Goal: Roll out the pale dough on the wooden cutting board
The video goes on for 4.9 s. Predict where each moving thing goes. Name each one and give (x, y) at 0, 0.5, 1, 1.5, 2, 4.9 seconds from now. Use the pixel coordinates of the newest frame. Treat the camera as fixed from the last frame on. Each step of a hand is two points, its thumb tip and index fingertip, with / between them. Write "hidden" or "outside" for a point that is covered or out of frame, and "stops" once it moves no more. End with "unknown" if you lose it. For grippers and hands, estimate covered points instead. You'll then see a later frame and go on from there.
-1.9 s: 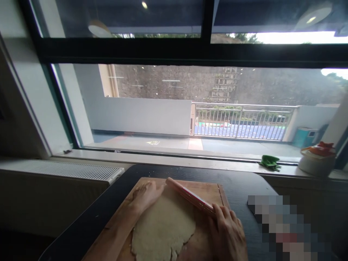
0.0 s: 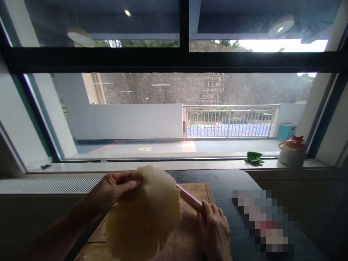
wooden rolling pin with red and white label: (190, 199) (190, 196) (182, 197) (179, 207) (175, 216) (174, 217)
pale flat dough sheet: (144, 214) (152, 223) (152, 227) stops
left hand: (141, 179)/(144, 174) (131, 208)/(132, 206) (129, 207)/(129, 197) (134, 201)/(135, 189) (167, 183)/(168, 188) (165, 186)/(164, 189)
right hand: (202, 212)/(203, 203) (206, 213)/(205, 203) (201, 214)/(200, 206) (195, 217)/(194, 218) (197, 217)/(196, 229) (193, 234)/(191, 234)

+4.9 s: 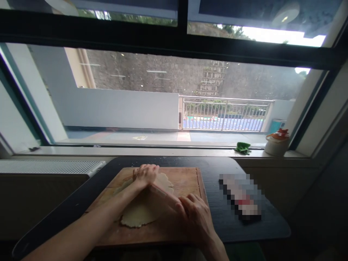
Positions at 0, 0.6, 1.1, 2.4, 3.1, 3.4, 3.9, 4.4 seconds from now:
wooden rolling pin with red and white label: (165, 194) (173, 190) (164, 193) (170, 193) (167, 192) (164, 196) (170, 195) (166, 196)
left hand: (158, 169)/(156, 172) (174, 159)/(170, 163) (154, 173)/(156, 170) (164, 168)/(163, 168) (153, 174)/(156, 174) (152, 176)/(154, 174) (162, 165)/(163, 166) (153, 175)/(155, 172)
right hand: (180, 205)/(179, 206) (182, 202)/(182, 200) (179, 208)/(178, 203) (180, 206)/(179, 203) (180, 208)/(181, 202) (184, 201)/(184, 208) (188, 199)/(188, 208) (189, 198)/(188, 208)

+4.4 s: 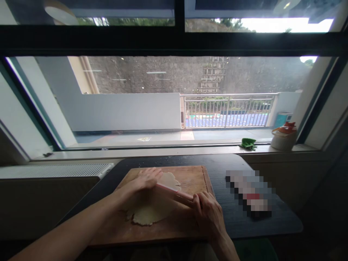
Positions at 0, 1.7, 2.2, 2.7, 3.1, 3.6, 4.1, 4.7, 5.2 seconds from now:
wooden rolling pin with red and white label: (174, 194) (176, 192) (178, 191) (180, 189) (176, 190) (180, 189) (176, 192) (182, 188) (183, 183)
left hand: (161, 174)/(162, 171) (168, 165)/(168, 163) (167, 166)/(165, 162) (177, 155)/(174, 155) (165, 171)/(167, 167) (179, 158)/(176, 163) (164, 174)/(166, 172) (181, 156)/(181, 158) (152, 170)/(148, 176)
right hand: (197, 195)/(197, 205) (196, 196)/(195, 200) (197, 195)/(195, 203) (195, 196)/(192, 198) (191, 202)/(190, 193) (195, 195)/(191, 196) (193, 196)/(189, 195) (189, 200)/(192, 195) (193, 197)/(195, 192)

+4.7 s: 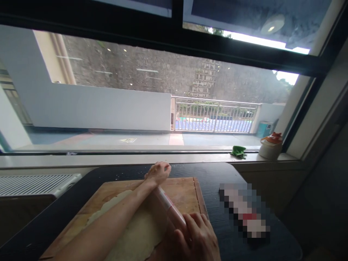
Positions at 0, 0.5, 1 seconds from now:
wooden rolling pin with red and white label: (171, 210) (172, 206) (171, 202)
pale flat dough sheet: (136, 229) (136, 229) (128, 226)
left hand: (170, 167)/(170, 169) (132, 186)/(127, 194) (146, 193)/(138, 197)
right hand: (180, 231)/(183, 222) (184, 227)/(186, 217) (185, 226)/(186, 216)

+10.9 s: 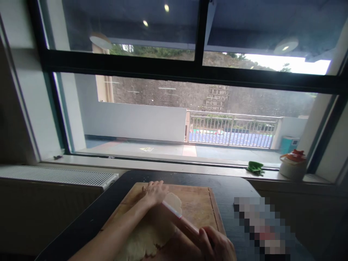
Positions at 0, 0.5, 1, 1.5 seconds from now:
left hand: (167, 186)/(164, 185) (178, 179)/(173, 179) (167, 186)/(165, 182) (179, 176)/(174, 177)

